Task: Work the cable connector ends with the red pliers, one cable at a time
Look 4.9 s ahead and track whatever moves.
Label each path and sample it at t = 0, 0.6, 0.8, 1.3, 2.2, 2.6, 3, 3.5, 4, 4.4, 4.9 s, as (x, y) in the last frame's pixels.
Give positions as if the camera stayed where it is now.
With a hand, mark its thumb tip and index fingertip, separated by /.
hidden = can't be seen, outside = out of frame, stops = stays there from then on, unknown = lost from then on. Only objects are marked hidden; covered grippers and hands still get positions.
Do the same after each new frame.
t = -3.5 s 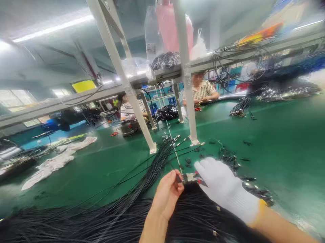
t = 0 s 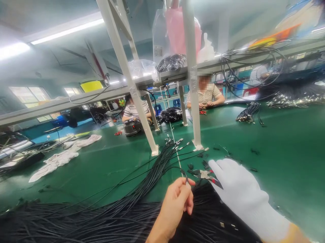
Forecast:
red-handled pliers: (208, 176) (203, 183) (203, 183) (203, 183) (203, 184) (203, 185) (206, 183) (202, 196) (206, 194) (205, 189) (204, 186)
black cable with connector: (185, 176) (185, 178) (185, 179) (185, 179) (185, 180) (185, 180) (184, 182) (188, 199) (191, 198) (190, 194) (189, 192)
left hand: (194, 182)/(195, 186) (196, 183)/(190, 194) (194, 184)/(192, 196) (192, 185)/(192, 198) (189, 187)/(188, 200) (191, 187)/(188, 200) (187, 193)/(193, 196) (187, 212)/(192, 219) (191, 203)/(192, 214) (188, 196)/(190, 206) (191, 195)/(191, 202)
right hand: (214, 175)/(211, 165) (209, 180)/(207, 172) (208, 180)/(206, 174) (207, 180)/(207, 176) (205, 183)/(205, 176) (207, 182)/(208, 181) (207, 181)/(205, 177) (207, 189)/(199, 179) (213, 194)/(214, 192) (216, 202)/(224, 200) (211, 196)/(218, 192)

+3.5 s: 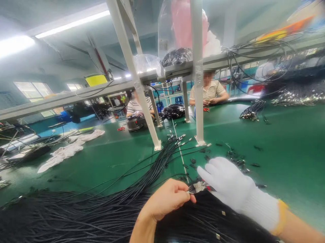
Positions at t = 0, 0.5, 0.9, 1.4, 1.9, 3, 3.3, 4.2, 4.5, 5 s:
red-handled pliers: (203, 186) (207, 184) (207, 180) (206, 177) (204, 177) (206, 178) (205, 181) (203, 175) (202, 176) (204, 180)
black cable with connector: (190, 188) (193, 188) (192, 184) (191, 182) (188, 182) (191, 181) (190, 185) (187, 169) (187, 170) (188, 172)
left hand: (189, 199)/(194, 206) (193, 192)/(194, 202) (190, 186)/(192, 195) (193, 184)/(193, 191) (191, 183)/(192, 189) (190, 184)/(193, 187) (189, 188)/(193, 190) (197, 175)/(191, 173) (197, 172)/(191, 175) (197, 173)/(192, 176)
right hand: (208, 180)/(201, 171) (214, 184)/(216, 182) (217, 191)/(225, 189) (212, 185)/(220, 183) (208, 178)/(209, 171) (214, 190)/(226, 189) (215, 186)/(221, 186) (206, 173)/(208, 172) (208, 176)/(209, 172) (210, 177)/(212, 181)

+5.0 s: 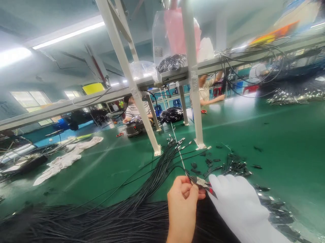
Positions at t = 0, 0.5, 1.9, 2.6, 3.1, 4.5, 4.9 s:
red-handled pliers: (207, 186) (208, 189) (206, 192) (206, 198) (206, 196) (205, 197) (205, 188)
black cable with connector: (189, 179) (189, 178) (188, 176) (185, 180) (186, 179) (183, 180) (174, 178)
left hand: (199, 180)/(194, 184) (202, 184)/(195, 184) (191, 177)/(190, 173) (189, 180)/(190, 179) (189, 180)/(189, 179) (190, 176)/(189, 176) (177, 170)/(177, 172)
right hand: (213, 183)/(216, 188) (210, 189)/(217, 198) (208, 211)/(219, 229) (203, 201)/(215, 214) (207, 206)/(218, 219) (202, 202)/(214, 216) (201, 193)/(210, 201)

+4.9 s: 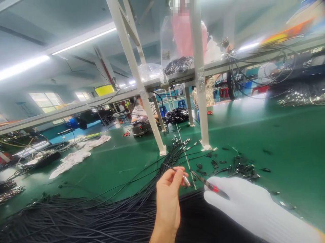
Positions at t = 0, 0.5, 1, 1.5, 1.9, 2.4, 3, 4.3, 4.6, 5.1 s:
red-handled pliers: (211, 188) (206, 191) (208, 195) (211, 192) (210, 193) (209, 197) (205, 204) (231, 161) (220, 171) (227, 172)
black cable with connector: (182, 175) (183, 175) (185, 179) (191, 175) (190, 179) (189, 180) (173, 174) (185, 172) (208, 184) (209, 182)
left hand: (184, 168)/(184, 170) (184, 169)/(184, 170) (187, 170)/(187, 173) (189, 176)/(195, 173) (187, 174)/(195, 179) (183, 171)/(192, 182) (171, 163)/(175, 174) (183, 173)/(188, 174) (207, 186)/(215, 190) (207, 184)/(215, 186)
right hand: (208, 192)/(217, 201) (205, 195)/(212, 203) (205, 199)/(217, 210) (209, 197)/(221, 207) (207, 195)/(217, 205) (205, 197)/(215, 207) (206, 203)/(212, 206) (220, 162)/(227, 172) (209, 179)/(217, 190) (213, 171)/(218, 180)

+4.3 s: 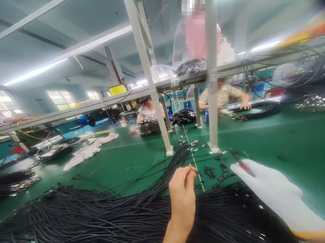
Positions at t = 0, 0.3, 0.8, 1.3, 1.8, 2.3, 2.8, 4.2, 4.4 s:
red-handled pliers: (243, 165) (232, 173) (240, 174) (282, 150) (277, 153) (275, 154) (293, 149) (257, 159) (256, 159)
black cable with connector: (196, 172) (219, 186) (220, 184) (192, 152) (188, 152) hidden hidden hidden hidden
black cable with connector: hidden hidden hidden hidden hidden hidden (193, 192) (203, 157) (202, 157)
left hand: (193, 172)/(198, 174) (217, 187)/(226, 192) (217, 186)/(226, 188) (192, 154)/(192, 153) (190, 168)/(192, 170) (171, 198)/(172, 199) (192, 190)/(188, 196) (189, 152)/(194, 155) (188, 152)/(193, 154)
right hand: (231, 165)/(238, 175) (220, 180)/(229, 192) (225, 172)/(229, 182) (274, 150)/(269, 156) (268, 154)/(266, 166) (267, 156)/(264, 167) (272, 150)/(263, 157) (241, 158)/(240, 166) (242, 155)/(236, 163)

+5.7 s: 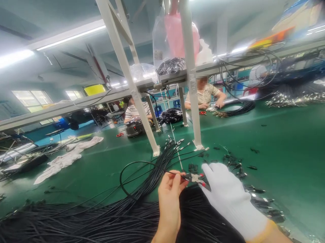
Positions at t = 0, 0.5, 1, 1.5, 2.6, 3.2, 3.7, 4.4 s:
red-handled pliers: (199, 179) (199, 179) (199, 180) (199, 182) (199, 181) (200, 184) (201, 188) (202, 179)
black cable with connector: (175, 174) (176, 174) (176, 175) (176, 176) (181, 175) (182, 177) (183, 182) (177, 175)
left hand: (181, 172)/(180, 174) (180, 172)/(180, 175) (184, 174)/(182, 175) (182, 174)/(182, 175) (186, 177)/(184, 176) (187, 178)/(186, 180) (189, 182)/(187, 185) (180, 174)/(180, 175)
right hand: (204, 180)/(204, 170) (203, 179)/(205, 169) (203, 180)/(208, 179) (204, 182)/(210, 184) (208, 180)/(202, 166) (206, 185)/(202, 170) (204, 188)/(208, 184) (205, 180)/(208, 178)

